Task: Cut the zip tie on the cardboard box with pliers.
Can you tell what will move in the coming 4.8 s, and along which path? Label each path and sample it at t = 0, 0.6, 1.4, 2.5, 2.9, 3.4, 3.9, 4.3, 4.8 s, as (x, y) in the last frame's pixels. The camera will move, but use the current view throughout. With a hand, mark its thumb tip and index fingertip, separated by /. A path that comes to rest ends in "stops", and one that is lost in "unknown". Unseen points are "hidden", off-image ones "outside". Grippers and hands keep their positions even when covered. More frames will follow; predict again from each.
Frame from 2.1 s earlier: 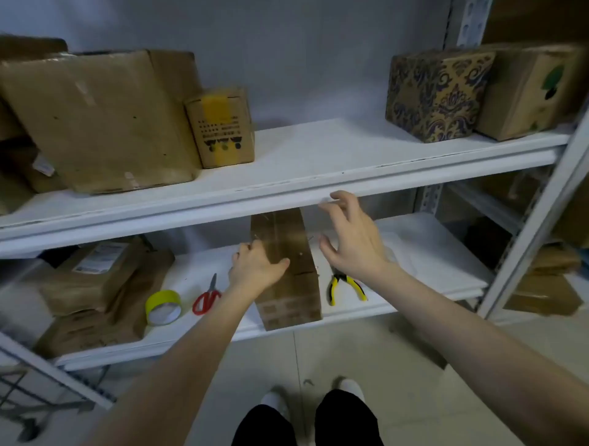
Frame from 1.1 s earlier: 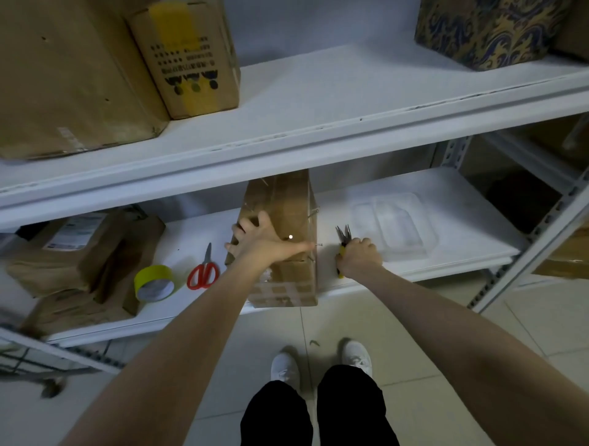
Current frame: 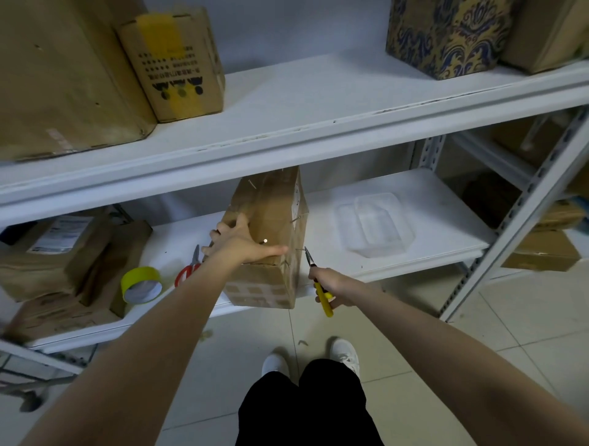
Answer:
long taped cardboard box: (269, 236) (265, 237) (265, 237) (281, 238) stops
yellow-handled pliers: (318, 280) (307, 272) (336, 260) (343, 245) (328, 238) (323, 240) (320, 237) (322, 240) (325, 241)
small metal nail: (300, 249) (298, 248) (321, 234) (372, 240) stops
small metal nail: (295, 220) (295, 220) (295, 220) (295, 220) (295, 220) (295, 220) (306, 213) (312, 219) (313, 224)
left hand: (289, 250)/(247, 218) (287, 249)/(246, 218) (286, 248)/(246, 219) (297, 221)/(253, 202) (301, 237)/(266, 212) stops
right hand: (309, 274)/(313, 286) (299, 266)/(301, 281) (330, 257)/(333, 271) (334, 242)/(340, 255) (320, 236)/(321, 252) (314, 234)/(315, 252) (315, 229)/(313, 239) (318, 228)/(313, 238) (321, 232)/(318, 238)

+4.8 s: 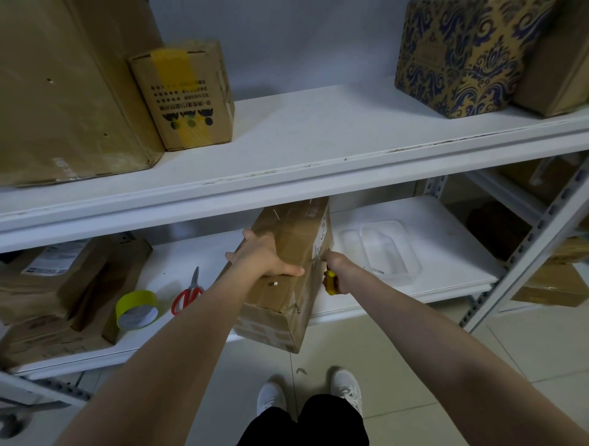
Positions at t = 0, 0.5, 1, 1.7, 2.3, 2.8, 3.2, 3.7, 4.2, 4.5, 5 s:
yellow-handled pliers: (329, 272) (343, 270) (395, 255) (342, 291) (328, 293) (371, 284) (402, 274) (378, 283) (358, 312) (352, 328) (335, 331)
small metal nail: (320, 260) (342, 248) (387, 249) (406, 279) (406, 279) (406, 279) hidden hidden hidden hidden hidden
small metal nail: hidden hidden (314, 262) (314, 262) (312, 261) (350, 258) (388, 262) hidden hidden hidden hidden
left hand: (304, 271)/(273, 244) (303, 272)/(275, 246) (311, 274)/(268, 233) (295, 305)/(257, 262) (294, 313)/(260, 264) (293, 311)/(259, 261) (292, 311)/(259, 262) (294, 310)/(258, 265) (315, 296)/(266, 267) (317, 296)/(267, 272) (315, 296)/(266, 272)
right hand: (326, 261)/(322, 268) (338, 263)/(333, 277) (392, 265)/(395, 274) (340, 300)/(354, 310) (319, 284)/(322, 296) (362, 280)/(369, 295) (400, 283)/(404, 293) (382, 295)/(383, 294) (346, 310)/(354, 320) (345, 324)/(349, 336) (326, 319)/(328, 336)

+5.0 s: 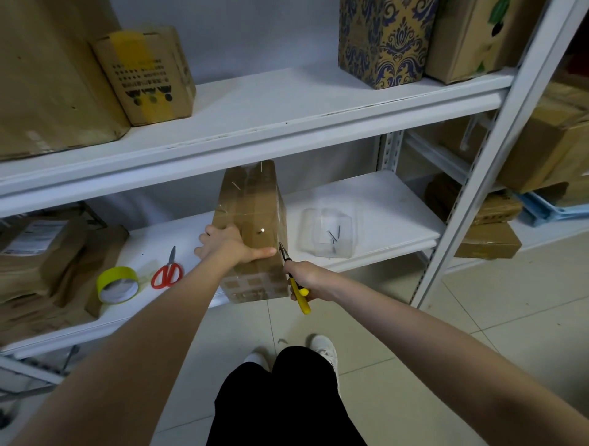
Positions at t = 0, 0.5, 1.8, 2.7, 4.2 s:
yellow-handled pliers: (294, 277) (296, 269) (310, 231) (295, 236) (342, 227)
small metal nail: (262, 230) (262, 230) (262, 230) (262, 230) (331, 215)
left hand: (276, 249)/(233, 236) (278, 247)/(236, 237) (261, 255)/(233, 222) (258, 242)/(247, 224) (275, 231)/(262, 223)
right hand: (286, 268)/(287, 280) (287, 258)/(289, 270) (307, 241)/(318, 241) (293, 243)/(310, 231) (339, 232)/(349, 242)

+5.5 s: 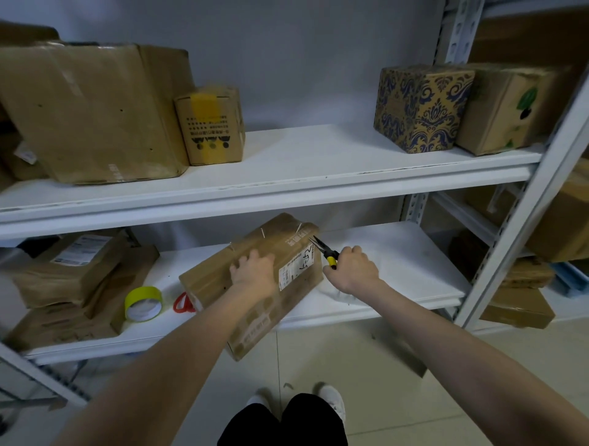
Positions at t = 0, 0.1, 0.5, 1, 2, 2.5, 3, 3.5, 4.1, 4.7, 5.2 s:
long taped cardboard box: (256, 279) (256, 279) (253, 278) (254, 282) (255, 282) (258, 277) (259, 279) (257, 283) (253, 282) (273, 286) (275, 282)
yellow-handled pliers: (330, 257) (328, 253) (311, 243) (316, 255) (331, 244) (373, 276) (345, 254) (313, 269) (274, 260) (296, 269) (315, 250)
small metal nail: (299, 227) (299, 227) (299, 227) (300, 241) (318, 220) (363, 267) hidden hidden hidden hidden hidden
left hand: (271, 287)/(273, 259) (265, 285)/(270, 260) (257, 279)/(271, 262) (242, 281)/(252, 254) (295, 275)/(270, 255) (331, 276)/(294, 251) (318, 284)/(302, 267) (270, 291)/(255, 260) (256, 306)/(254, 272) (284, 290)/(268, 271) (281, 294)/(269, 278)
right hand: (325, 258)/(344, 255) (323, 257)/(343, 249) (306, 247)/(324, 241) (312, 259)/(324, 266) (326, 249)/(340, 261) (374, 280)/(380, 288) (340, 259)/(349, 269) (311, 275)/(326, 277) (271, 266)/(286, 261) (294, 275)/(310, 277) (312, 257)/(326, 264)

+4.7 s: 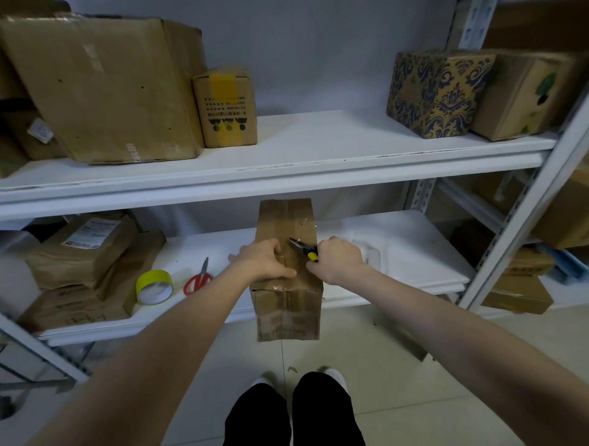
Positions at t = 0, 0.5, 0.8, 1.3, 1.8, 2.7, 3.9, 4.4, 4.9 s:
yellow-handled pliers: (310, 252) (329, 234) (370, 246) (368, 257) (332, 237) (326, 235) (385, 259) (342, 248) (333, 249)
left hand: (299, 272)/(282, 254) (296, 276)/(282, 261) (308, 259)/(284, 243) (324, 265)/(294, 238) (324, 264)/(296, 237) (321, 258)/(294, 232) (324, 252)/(289, 222) stops
right hand: (308, 258)/(324, 261) (327, 240)/(340, 248) (368, 251)/(379, 260) (364, 263)/(379, 262) (330, 241)/(345, 234) (323, 239)/(337, 247) (387, 264)/(393, 270) (337, 251)/(345, 260) (324, 240)/(326, 251)

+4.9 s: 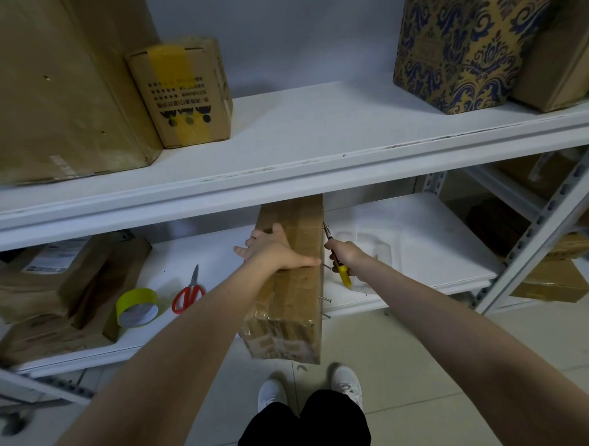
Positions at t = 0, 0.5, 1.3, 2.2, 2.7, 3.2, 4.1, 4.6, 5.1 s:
long taped cardboard box: (286, 278) (287, 277) (287, 279) (288, 281) (288, 280) (287, 281) (289, 286) (289, 286) (299, 276)
yellow-handled pliers: (336, 253) (331, 254) (346, 246) (358, 284) (339, 293) (333, 288) (390, 274) (369, 274) (369, 315)
small metal nail: (328, 267) (328, 267) (328, 267) (328, 267) (328, 267) (328, 269) (377, 260) hidden hidden
left hand: (320, 262)/(278, 228) (322, 267)/(278, 230) (322, 268)/(278, 232) (320, 273)/(278, 238) (308, 289)/(277, 248) (308, 300)/(277, 254) (305, 304)/(277, 252) (298, 334)/(288, 260) (330, 309)/(296, 251)
right hand: (325, 243)/(328, 255) (326, 242)/(324, 252) (339, 247)/(344, 260) (345, 276)/(351, 286) (329, 281)/(329, 298) (329, 279)/(331, 286) (384, 273)/(391, 288) (361, 279)/(375, 292) (354, 307)/(359, 314)

